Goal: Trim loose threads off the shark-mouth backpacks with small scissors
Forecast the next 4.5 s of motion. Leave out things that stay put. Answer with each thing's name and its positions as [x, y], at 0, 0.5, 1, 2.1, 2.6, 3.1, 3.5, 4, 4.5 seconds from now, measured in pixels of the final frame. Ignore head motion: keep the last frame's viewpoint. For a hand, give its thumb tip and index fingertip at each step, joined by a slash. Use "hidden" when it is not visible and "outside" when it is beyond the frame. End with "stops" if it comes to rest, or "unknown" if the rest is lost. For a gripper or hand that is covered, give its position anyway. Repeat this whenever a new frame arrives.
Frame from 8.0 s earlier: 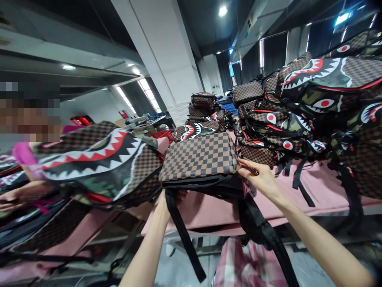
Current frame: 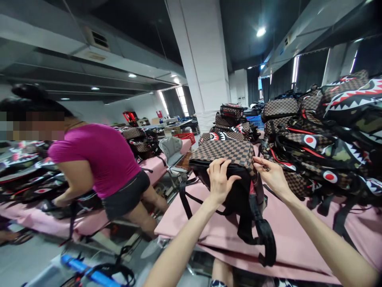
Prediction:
checkered shark-mouth backpack: [224, 171] [231, 170] [231, 169] [232, 172] [233, 170] stops
small black thread scissors: [261, 166] [263, 155] hidden hidden hidden hidden hidden hidden hidden
left hand: [237, 175]/[230, 162] [244, 168]/[243, 162] [247, 169]/[248, 164] [250, 172]/[251, 168] [246, 170]/[244, 167] [247, 170]/[245, 167] stops
right hand: [255, 164]/[252, 158] [262, 156]/[261, 150] [260, 155]/[258, 158] [263, 158]/[261, 162] [271, 167]/[267, 163] [272, 164]/[264, 162] [270, 162]/[263, 162] [275, 164]/[267, 162] [272, 165]/[265, 164]

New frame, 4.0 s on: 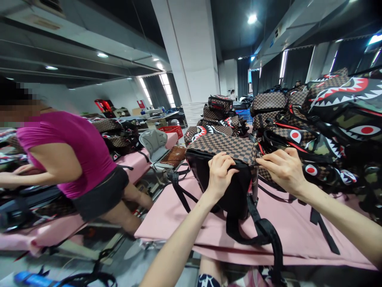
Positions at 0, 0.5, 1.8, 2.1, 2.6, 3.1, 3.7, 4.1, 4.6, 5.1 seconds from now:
checkered shark-mouth backpack: [223, 169] [223, 169] [235, 176] [230, 174] [232, 174] [228, 179] [228, 181] [224, 180] [216, 177] [215, 180]
small black thread scissors: hidden hidden [271, 164] [268, 159] [272, 181] [266, 194] [262, 193] [255, 198] [244, 197] [238, 204]
left hand: [236, 169]/[235, 166] [237, 169]/[235, 166] [200, 166]/[198, 155] [205, 160]/[199, 150] [207, 158]/[201, 149] [242, 186]/[239, 190] [253, 181]/[247, 185] [242, 179]/[241, 183] [233, 181]/[231, 186] [229, 183]/[227, 187]
right hand: [265, 162]/[257, 160] [262, 163]/[254, 162] [263, 162]/[264, 161] [261, 157]/[260, 158] [269, 179]/[265, 179] [266, 190]/[262, 191] [258, 187]/[255, 187] [253, 187]/[247, 185] [243, 189]/[236, 187] [239, 190]/[232, 188]

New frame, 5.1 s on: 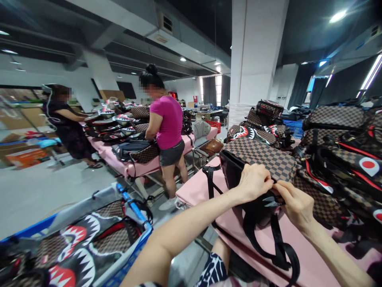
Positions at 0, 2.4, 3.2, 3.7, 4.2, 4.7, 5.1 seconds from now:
checkered shark-mouth backpack: [258, 174] [248, 221] [253, 243] [257, 261] stops
small black thread scissors: [276, 202] [303, 277] outside [293, 244] [293, 226] stops
left hand: [272, 180]/[268, 184] [216, 228]/[222, 230] unknown
right hand: [280, 191]/[273, 186] [289, 260]/[286, 254] outside [294, 241]/[291, 232] [295, 225]/[294, 225] stops

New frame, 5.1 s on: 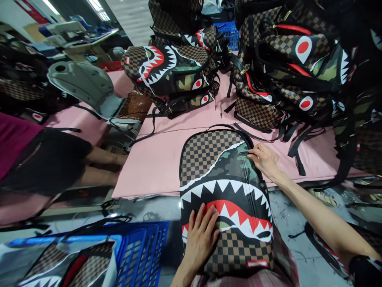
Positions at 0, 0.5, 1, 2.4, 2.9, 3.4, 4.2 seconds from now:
small black thread scissors: [246, 152] [253, 169] hidden [273, 156] [273, 156] [273, 156] [288, 153]
left hand: [215, 227]/[218, 213] [223, 215]/[230, 204] [241, 185]/[236, 174] [242, 189]/[238, 171] [245, 196]/[245, 175] [239, 195]/[239, 173] [181, 135]/[190, 145]
right hand: [249, 154]/[248, 153] [249, 175]/[248, 166] [262, 229]/[255, 234] unknown

